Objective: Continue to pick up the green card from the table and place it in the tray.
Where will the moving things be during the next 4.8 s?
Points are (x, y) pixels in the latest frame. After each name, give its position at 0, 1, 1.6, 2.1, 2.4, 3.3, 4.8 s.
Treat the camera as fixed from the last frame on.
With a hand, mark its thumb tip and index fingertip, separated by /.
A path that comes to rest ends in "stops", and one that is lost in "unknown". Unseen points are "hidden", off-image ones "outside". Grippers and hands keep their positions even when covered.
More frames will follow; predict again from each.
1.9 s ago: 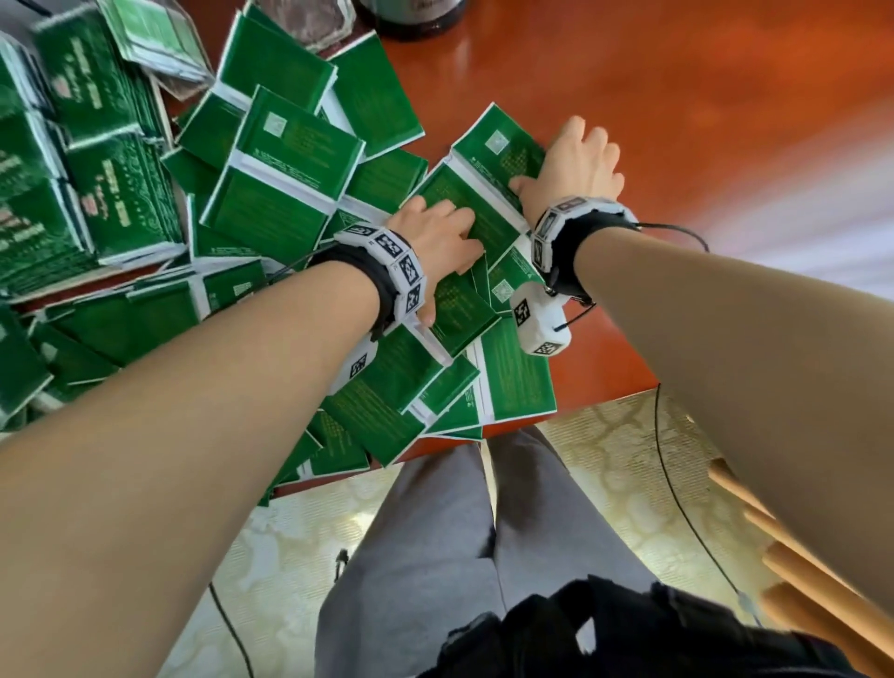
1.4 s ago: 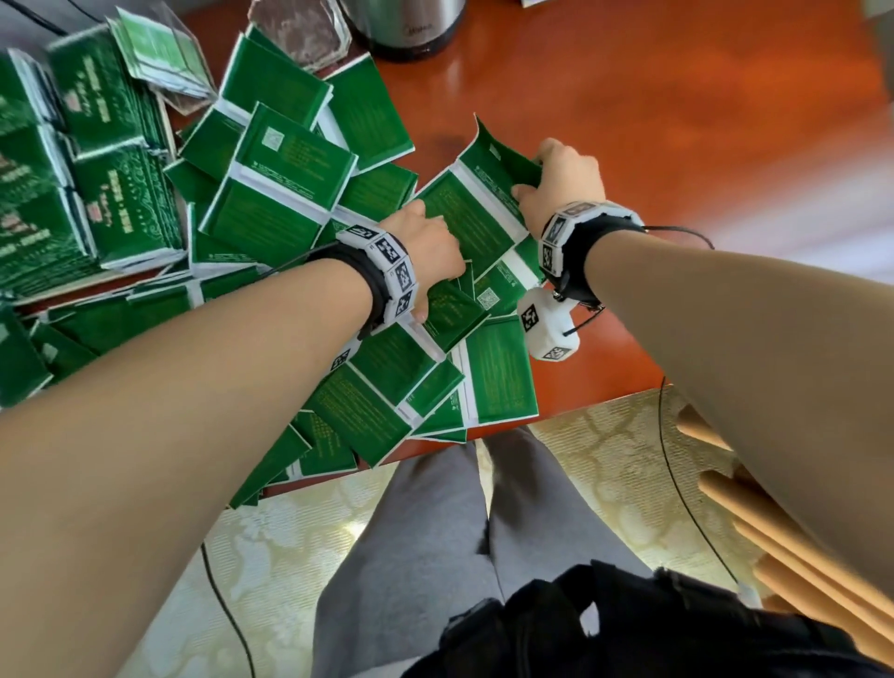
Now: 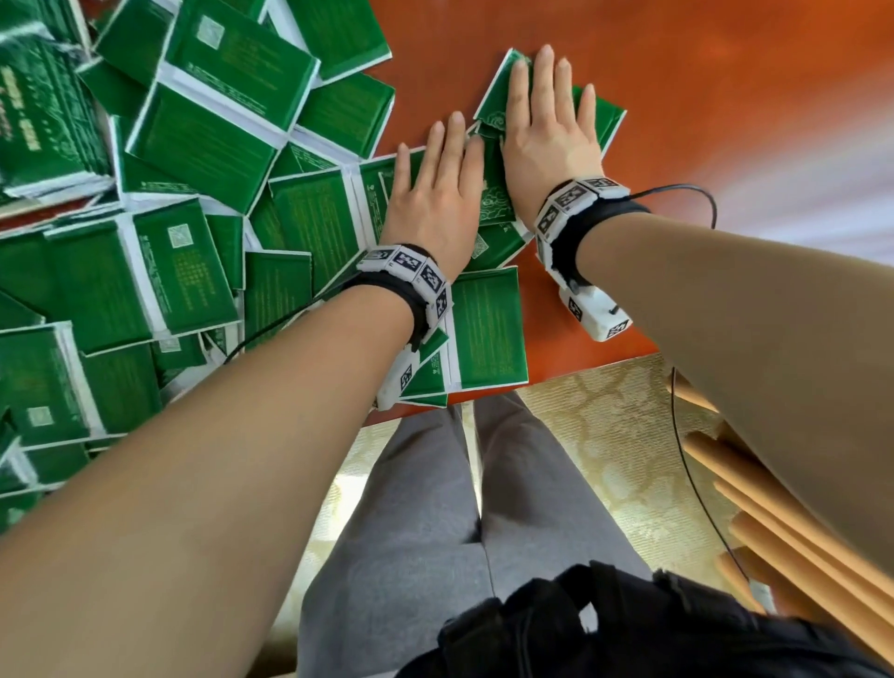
green card with white stripe: (549, 112) hidden hidden outside outside outside outside
green card with white stripe: (440, 182) hidden hidden outside outside outside outside

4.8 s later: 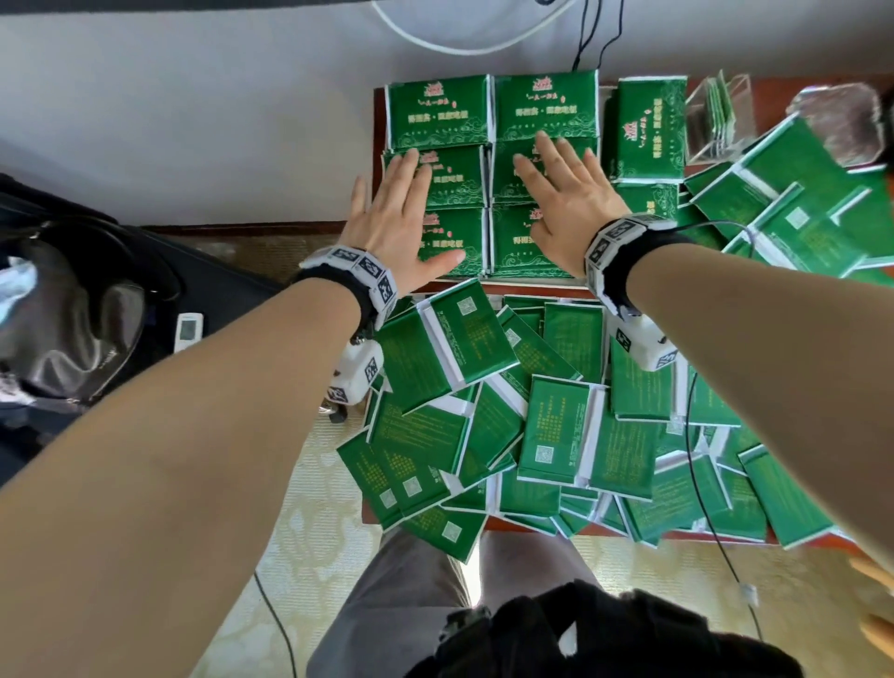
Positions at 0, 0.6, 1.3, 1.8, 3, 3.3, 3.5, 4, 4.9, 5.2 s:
green card with white stripe: outside outside outside outside outside outside outside outside outside (767, 163)
green card with white stripe: (796, 492) (796, 492) (796, 492) (796, 492) (890, 454) outside (889, 439) outside (893, 270) (723, 223)
left hand: (461, 255)/(427, 170) (581, 281)/(559, 168) outside (881, 487)/outside (893, 422)/(880, 393) (860, 474)/(879, 402) (840, 483)/(883, 408) (862, 447)/(888, 396) (837, 315)/(800, 242) (702, 272)/(657, 212)
right hand: (537, 220)/(522, 153) (631, 254)/(646, 154) outside outside outside outside outside outside outside (855, 145)/(756, 130)

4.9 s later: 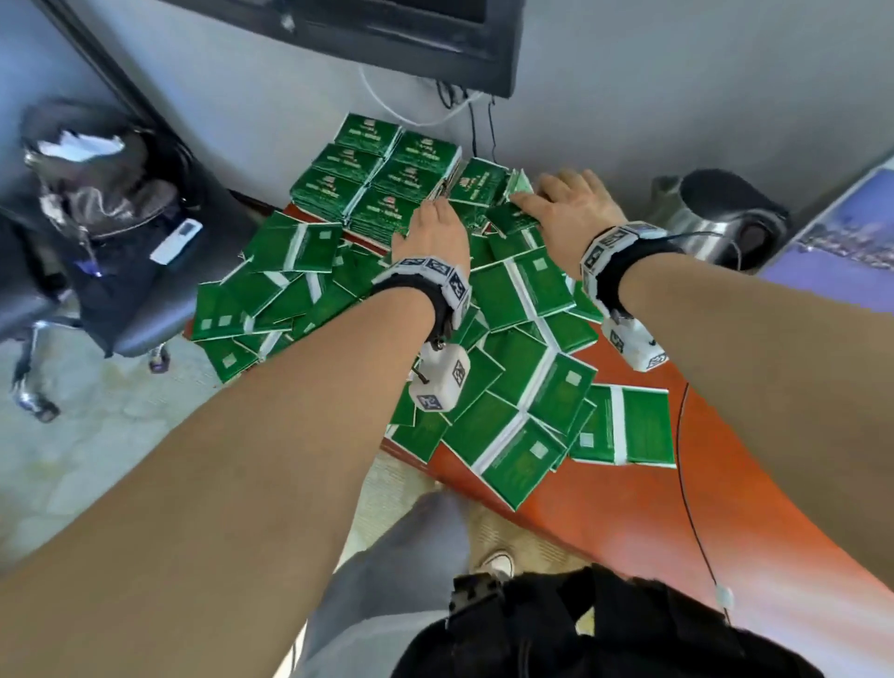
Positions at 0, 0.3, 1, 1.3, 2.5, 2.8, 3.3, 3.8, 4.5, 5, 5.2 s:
green card with white stripe: (514, 214) (495, 200) (473, 186) (472, 191) (480, 184) stops
green card with white stripe: (461, 218) (450, 215) (447, 226) stops
green card with white stripe: (622, 425) (622, 425) (622, 425) (622, 425) (622, 425) (622, 425) (622, 425) (626, 421) (690, 464) (673, 466) (673, 464)
green card with white stripe: (538, 377) (538, 377) (538, 377) (538, 377) (538, 377) (538, 377) (538, 377) (542, 400) (626, 406) stops
left hand: (443, 244)/(431, 195) (440, 244)/(424, 199) (454, 244)/(439, 202) (468, 232)/(438, 207) (614, 300)/(625, 247) (578, 382)/(611, 346) (570, 388)/(592, 402) (552, 393)/(572, 388) (620, 384)/(630, 371) (585, 429)/(644, 407) (611, 409)/(648, 401)
right hand: (561, 229)/(515, 186) (538, 204)/(488, 177) (508, 184)/(459, 170) (494, 194)/(457, 179) (649, 314)/(645, 275) (683, 426)/(681, 396) (649, 430)/(689, 428) (643, 432)/(662, 447) (725, 475)/(738, 467) (626, 484)/(683, 441) (644, 468)/(688, 441)

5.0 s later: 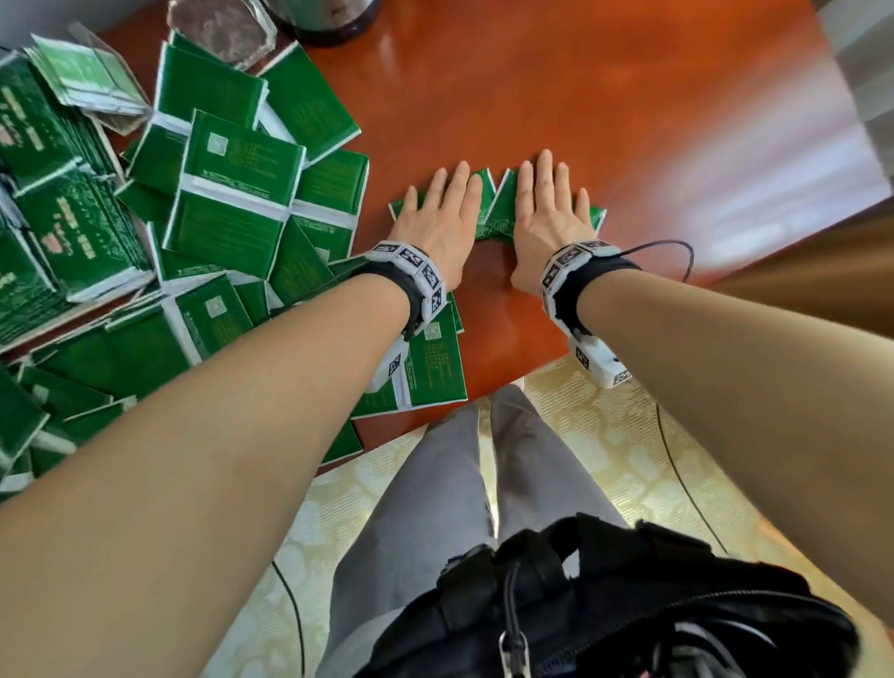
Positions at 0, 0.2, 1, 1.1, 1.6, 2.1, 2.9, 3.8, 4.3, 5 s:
green card with white stripe: (542, 210) (541, 207) (529, 122) (449, 124) hidden hidden outside outside outside outside
green card with white stripe: (447, 204) (447, 201) (402, 99) (315, 123) hidden hidden outside outside outside outside
left hand: (447, 257)/(470, 176) (446, 215)/(468, 166) (312, 122)/outside (204, 167)/(245, 10) unknown
right hand: (524, 264)/(531, 168) (525, 233)/(536, 163) (587, 180)/(538, 6) (532, 175)/outside unknown

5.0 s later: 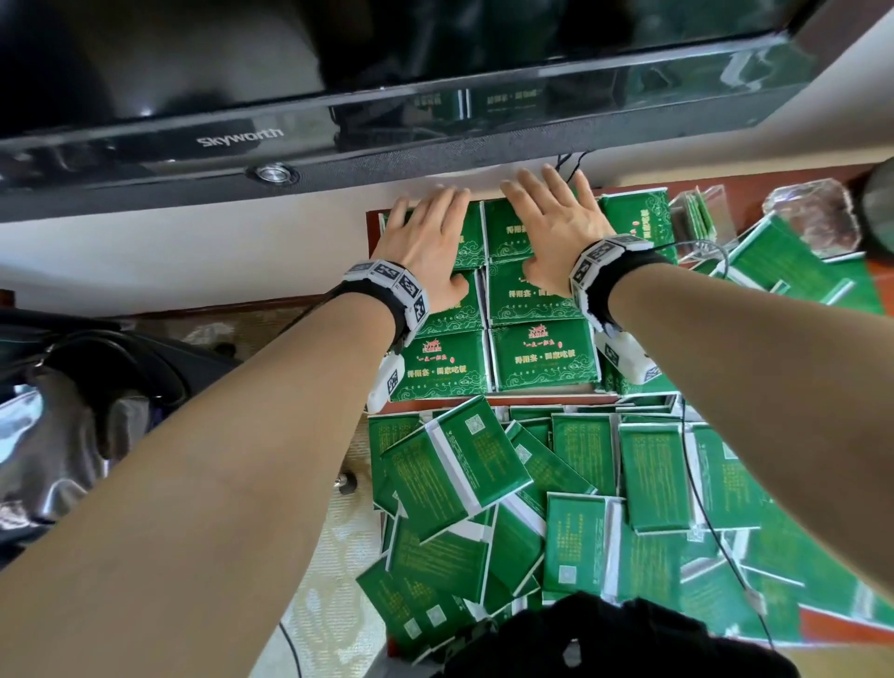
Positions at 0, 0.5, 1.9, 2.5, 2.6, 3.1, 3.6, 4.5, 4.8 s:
green card with white stripe: (775, 359) (775, 359) (775, 359) (775, 359) (775, 359) (772, 364) (766, 366) outside outside
green card with white stripe: (775, 259) (775, 259) (775, 259) (775, 259) (775, 259) (782, 286) (779, 282) (875, 421) (869, 410)
left hand: (461, 281)/(458, 190) (585, 359)/(602, 240) (862, 408)/(846, 349) (782, 298)/(810, 253) (777, 298)/(808, 257) (777, 305)/(797, 256) (786, 300)/(770, 265) outside (869, 440)/(890, 375)
right hand: (530, 262)/(509, 180) (641, 318)/(659, 249) outside (815, 340)/(818, 313) (806, 348)/(813, 316) (797, 351)/(809, 325) (797, 337)/(810, 319) outside outside

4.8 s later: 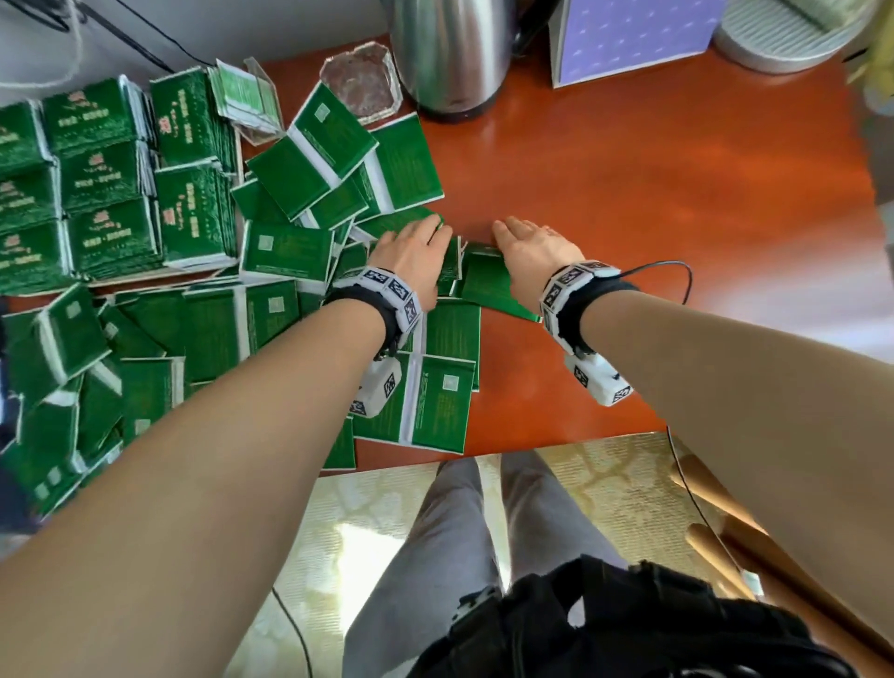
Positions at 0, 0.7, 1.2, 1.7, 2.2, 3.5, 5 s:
green card with white stripe: (500, 280) (498, 273) (506, 266) outside hidden outside (71, 113)
green card with white stripe: (433, 263) (411, 269) (406, 257) outside hidden outside outside
left hand: (425, 288)/(442, 226) (421, 286)/(452, 234) (418, 260)/(449, 215) outside unknown
right hand: (527, 269)/(504, 221) (487, 285)/(498, 239) (523, 271)/(509, 220) outside unknown

